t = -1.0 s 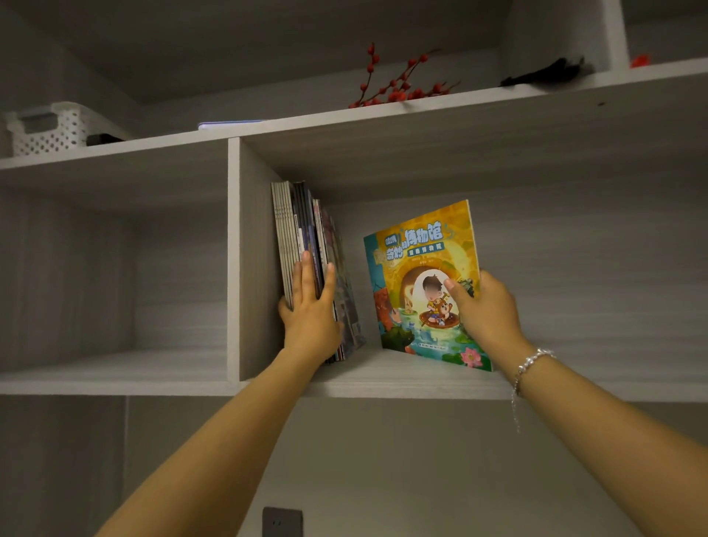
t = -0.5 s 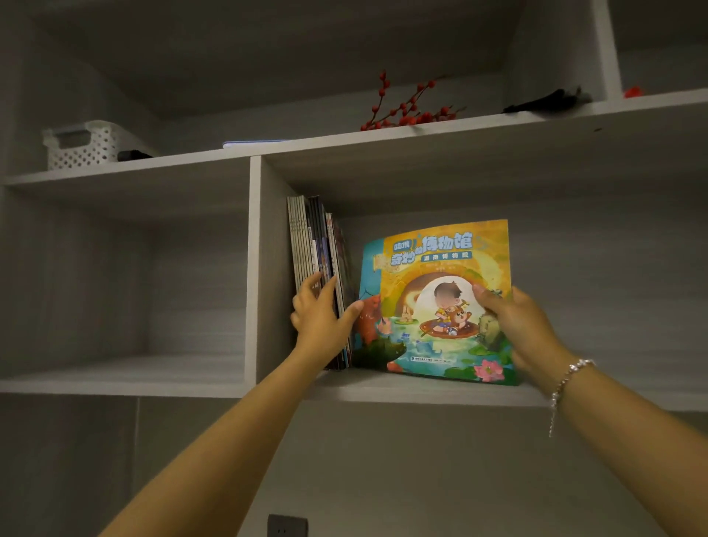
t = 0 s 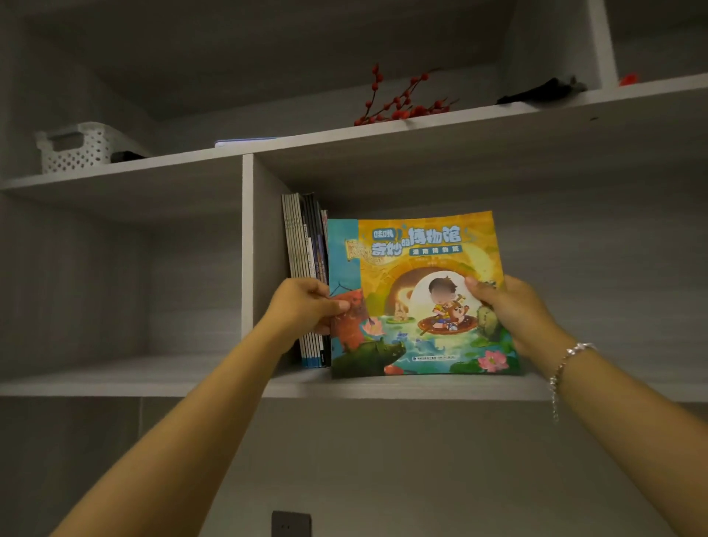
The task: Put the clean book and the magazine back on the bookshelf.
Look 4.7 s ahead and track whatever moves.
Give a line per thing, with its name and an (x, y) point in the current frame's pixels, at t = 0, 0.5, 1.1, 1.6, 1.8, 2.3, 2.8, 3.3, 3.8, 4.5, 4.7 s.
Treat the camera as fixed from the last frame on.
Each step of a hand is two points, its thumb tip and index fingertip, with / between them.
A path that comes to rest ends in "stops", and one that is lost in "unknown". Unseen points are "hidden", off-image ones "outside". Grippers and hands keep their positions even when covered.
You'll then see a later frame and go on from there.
colorful children's picture book: (420, 295) (369, 289) (347, 287) (342, 289) (341, 299) (420, 424) stops
left hand: (346, 299)/(334, 300) (334, 291)/(323, 298) (345, 311)/(346, 304) (343, 327)/(337, 310) (346, 326)/(339, 318) (362, 410)/(374, 398) outside outside unknown
right hand: (464, 277)/(461, 281) (397, 315)/(409, 291) (359, 300)/(340, 313) (356, 309)/(347, 320) (360, 311)/(350, 326) (411, 421)/(401, 402) outside outside unknown

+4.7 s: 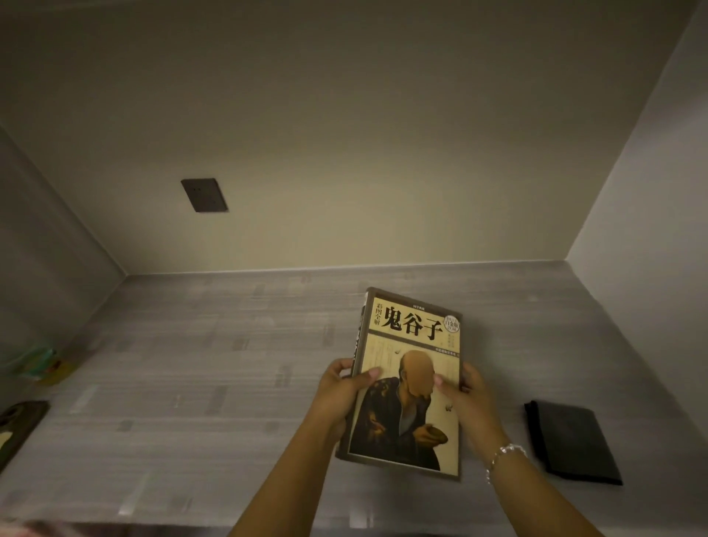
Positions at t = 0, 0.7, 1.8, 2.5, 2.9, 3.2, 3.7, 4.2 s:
thick beige book with portrait cover: (405, 383) (205, 154) outside outside outside outside outside outside
left hand: (379, 377)/(364, 366) (219, 210)/(223, 187) outside outside outside outside outside outside
right hand: (433, 380)/(441, 366) (338, 177)/(360, 145) outside outside outside outside outside outside

